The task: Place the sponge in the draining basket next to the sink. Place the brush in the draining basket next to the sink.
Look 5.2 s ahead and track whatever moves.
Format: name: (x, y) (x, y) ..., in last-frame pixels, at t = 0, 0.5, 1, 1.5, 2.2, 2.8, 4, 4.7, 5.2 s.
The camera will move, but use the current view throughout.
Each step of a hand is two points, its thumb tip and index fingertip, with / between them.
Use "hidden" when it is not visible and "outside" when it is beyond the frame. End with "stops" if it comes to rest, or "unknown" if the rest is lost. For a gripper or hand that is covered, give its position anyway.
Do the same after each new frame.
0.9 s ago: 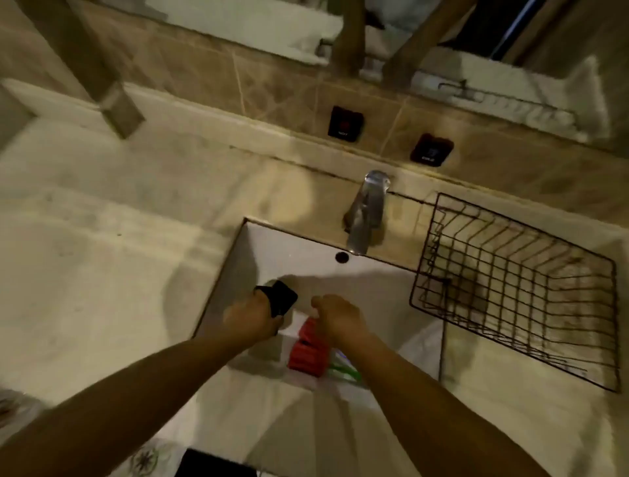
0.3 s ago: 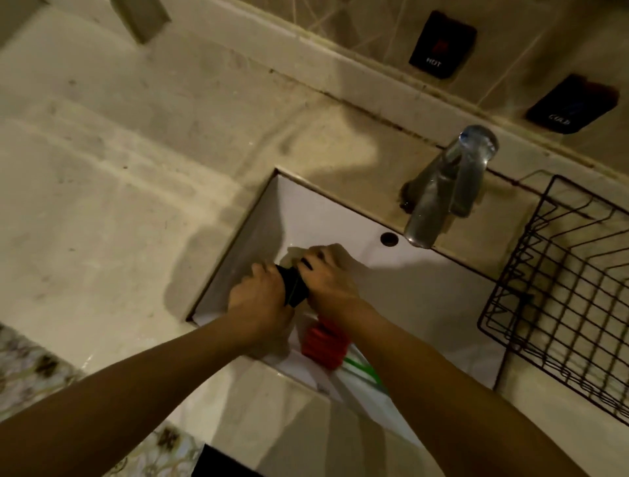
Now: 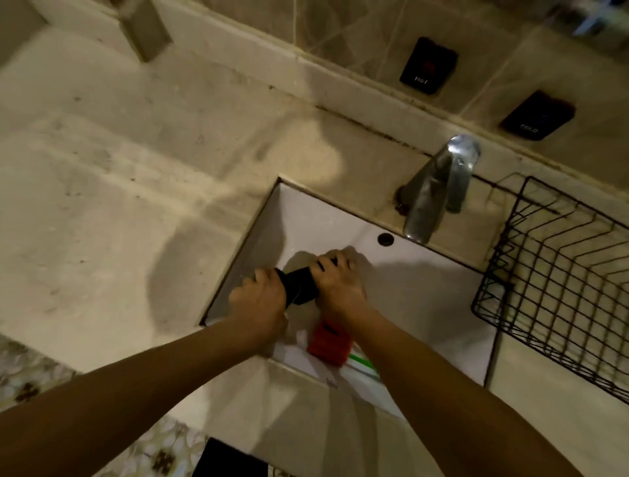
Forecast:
green and yellow sponge: (281, 289) (366, 342) (556, 377) (578, 327) (572, 321) (590, 260) (555, 242) stops
green and yellow sponge: (305, 283) (432, 301) (582, 300) (535, 244) (528, 240) hidden (533, 260) stops
red sponge brush with blue handle: (354, 336) (354, 336) (354, 336) (354, 336) (354, 336) (354, 336) (354, 336) (351, 327) (360, 323)
left hand: (282, 315)/(270, 275) (343, 346)/(376, 311) (517, 360)/(598, 331) (525, 334)/(587, 296) (524, 325)/(580, 288) (558, 273)/(602, 236) (510, 330)/(517, 315) (376, 367)/(377, 366) (375, 378)/(373, 363)
right hand: (319, 291)/(315, 268) (431, 332)/(467, 288) (576, 327)/(621, 286) (534, 262)/(549, 231) (531, 264)/(545, 227) (623, 300)/(622, 287) (532, 348)/(534, 352) (385, 362)/(387, 365) (397, 347)/(393, 339)

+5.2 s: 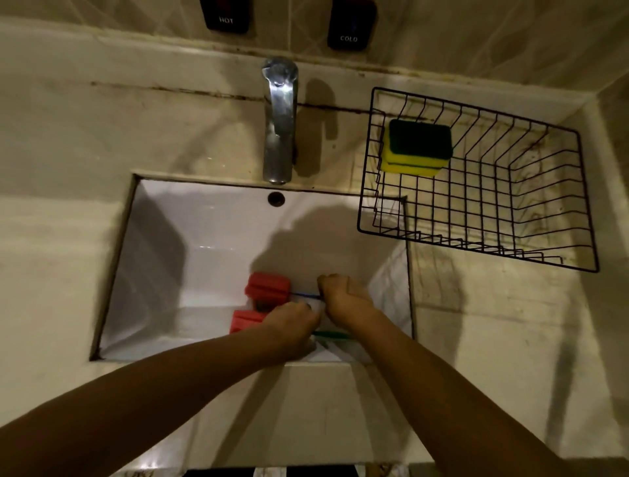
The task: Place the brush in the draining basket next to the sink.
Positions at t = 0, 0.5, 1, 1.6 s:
red sponge brush with green handle: (280, 328) (278, 313) (412, 253) (425, 216)
red sponge brush with blue handle: (292, 293) (284, 250) (422, 191) (423, 187)
left hand: (315, 337)/(310, 324) (311, 319)/(315, 315) (438, 275)/(438, 270) (463, 230)/(470, 214)
right hand: (330, 300)/(325, 294) (345, 270)/(331, 247) (483, 208)/(469, 198) (461, 190)/(451, 187)

